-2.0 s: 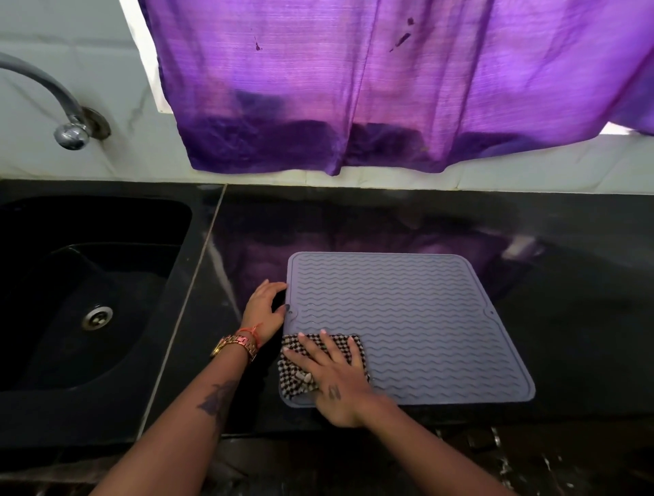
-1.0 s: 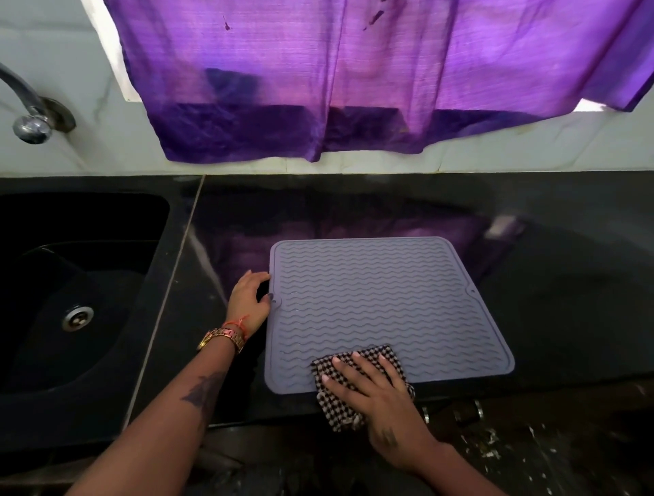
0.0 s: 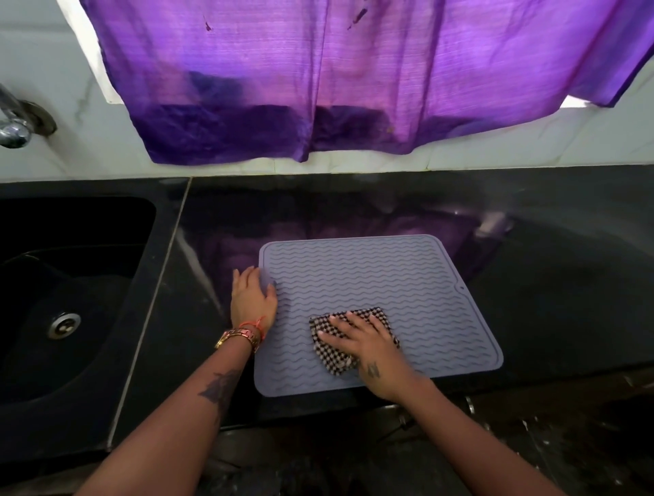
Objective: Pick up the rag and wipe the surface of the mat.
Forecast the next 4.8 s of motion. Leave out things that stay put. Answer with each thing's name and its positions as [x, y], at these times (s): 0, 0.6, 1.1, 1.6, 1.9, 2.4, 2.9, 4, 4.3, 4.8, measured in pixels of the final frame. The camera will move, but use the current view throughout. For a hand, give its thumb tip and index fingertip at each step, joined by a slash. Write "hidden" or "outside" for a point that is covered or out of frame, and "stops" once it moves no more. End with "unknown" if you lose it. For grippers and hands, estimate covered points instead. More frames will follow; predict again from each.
black-and-white checkered rag: [350, 337] [349, 308] [340, 276] [335, 238] [335, 251] [357, 260] [362, 293] [376, 362] [415, 376] [409, 343]
left hand: [270, 281]/[257, 267] [300, 281]/[283, 260] [305, 282]/[286, 259] [308, 280]/[287, 259] [308, 280]/[288, 259] [308, 282]/[288, 260] stops
right hand: [359, 351]/[319, 322] [355, 327]/[319, 298] [352, 290]/[317, 268] [354, 240]/[323, 226] [346, 262]/[314, 248] [368, 275]/[336, 250] [374, 312]/[338, 283] [393, 379]/[349, 347] [431, 396]/[384, 367] [420, 356]/[383, 338]

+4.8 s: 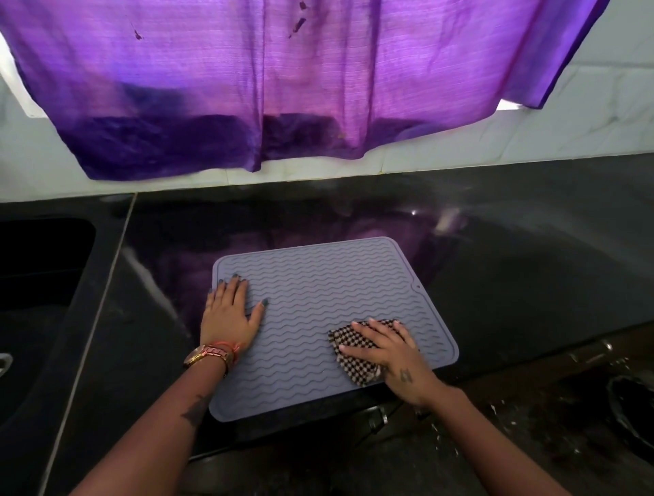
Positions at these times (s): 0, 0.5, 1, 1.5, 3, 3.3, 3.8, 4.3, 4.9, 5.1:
black-and-white checkered rag: [368, 348] [352, 304] [344, 271] [341, 249] [362, 268] [389, 276] [365, 290] [394, 298] [376, 314] [381, 314]
right hand: [381, 359]/[341, 347] [373, 311]/[333, 296] [369, 277]/[329, 263] [357, 246]/[333, 238] [382, 273]/[347, 261] [405, 290]/[371, 267] [381, 305]/[343, 279] [411, 315]/[376, 286] [386, 328]/[353, 309] [410, 324]/[365, 307]

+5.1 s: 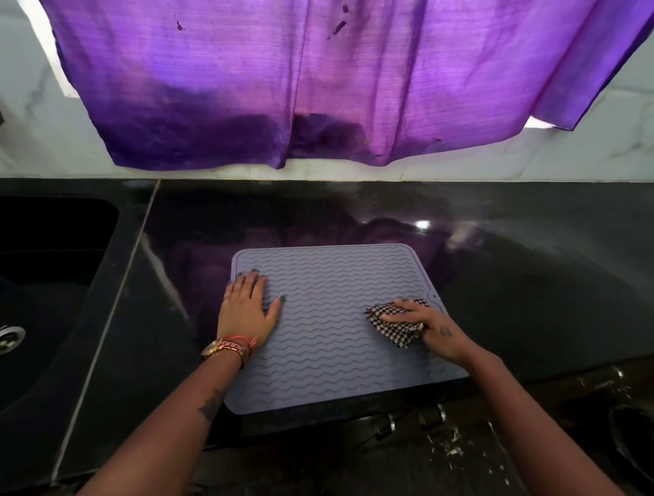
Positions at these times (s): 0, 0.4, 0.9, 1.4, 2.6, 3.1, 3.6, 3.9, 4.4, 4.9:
black-and-white checkered rag: [399, 321] [420, 330] [400, 346] [429, 350] [448, 311] [436, 281] [398, 244] [355, 242] [242, 266] [248, 358]
left hand: [282, 296]/[263, 272] [282, 296]/[263, 273] [283, 296]/[264, 273] [282, 297]/[264, 274] [251, 303]/[242, 281] [254, 316]/[245, 294] [242, 315]/[240, 293] [238, 309]/[239, 295] [210, 283]/[208, 274] [216, 263]/[224, 271]
right hand: [427, 333]/[384, 312] [439, 349]/[405, 314] [415, 367]/[373, 341] [448, 371]/[409, 337] [449, 306]/[446, 289] [432, 271]/[437, 265] [402, 247]/[406, 250] [361, 243]/[361, 243] [250, 271]/[230, 261] [251, 387]/[228, 375]

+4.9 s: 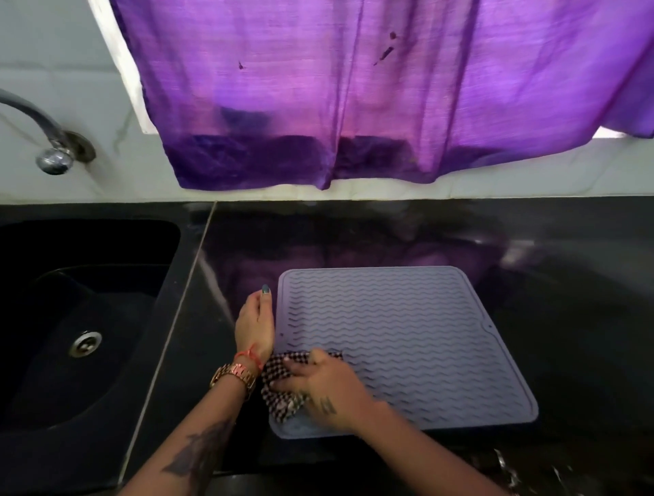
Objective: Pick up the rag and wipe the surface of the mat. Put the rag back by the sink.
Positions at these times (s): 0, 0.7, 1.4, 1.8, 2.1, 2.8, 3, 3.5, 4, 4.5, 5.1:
black-and-white checkered rag: [292, 381] [384, 417] [474, 286] [443, 287] [479, 343] [460, 396] [394, 370] [230, 365] [141, 343] [37, 311] [5, 241]
left hand: [265, 286]/[271, 292] [279, 302]/[281, 316] [286, 311]/[284, 316] [287, 320]/[283, 315] [284, 315]/[282, 315] [292, 325]/[290, 326] [279, 329]/[284, 326] [205, 372]/[194, 314] [105, 355]/[101, 289] outside outside
right hand: [295, 412]/[273, 397] [414, 429]/[373, 435] [495, 290]/[473, 279] [461, 299]/[439, 282] [502, 359]/[468, 331] [470, 405]/[451, 369] [390, 367]/[391, 350] [201, 344]/[195, 352] [131, 290]/[128, 315] outside/[7, 297] outside/[10, 224]

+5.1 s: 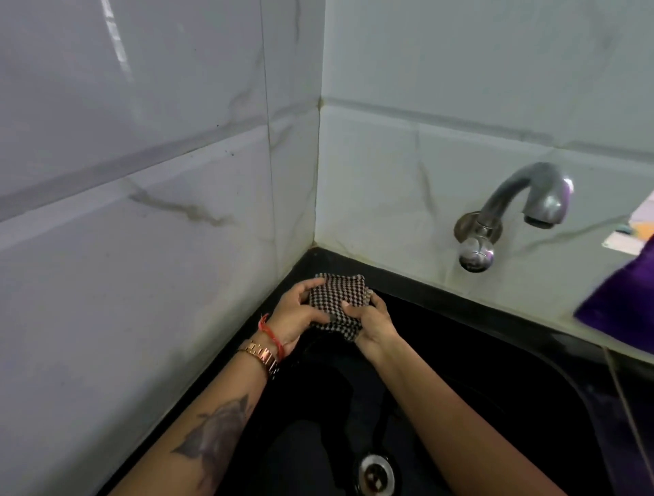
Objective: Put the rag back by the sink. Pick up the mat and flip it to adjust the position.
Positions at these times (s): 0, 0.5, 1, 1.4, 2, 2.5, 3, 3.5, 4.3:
black-and-white checkered rag: [338, 304] [321, 263] [322, 269] stops
left hand: [329, 323]/[328, 282] [312, 292]/[315, 266] [379, 316]/[354, 280] outside unknown
right hand: [339, 309]/[356, 290] [312, 276]/[339, 257] [398, 311]/[410, 287] outside unknown

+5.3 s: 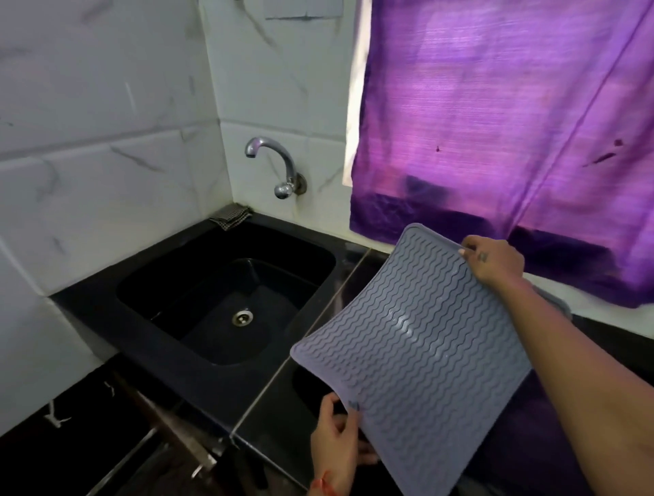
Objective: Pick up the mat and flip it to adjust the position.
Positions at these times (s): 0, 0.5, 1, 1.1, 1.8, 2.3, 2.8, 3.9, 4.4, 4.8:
gray-purple ribbed silicone mat: [424, 348] [403, 344] [393, 354] [390, 354] [397, 358] [397, 351] [397, 365] [406, 364] [403, 343] [398, 352]
right hand: [460, 245]/[461, 248] [417, 250]/[412, 250] [423, 285]/[418, 280] [432, 304]/[431, 298] [428, 417]/[457, 423] [451, 408]/[453, 410] [442, 447]/[456, 448] [480, 296]/[484, 296] [473, 281]/[476, 281] [466, 294]/[469, 294]

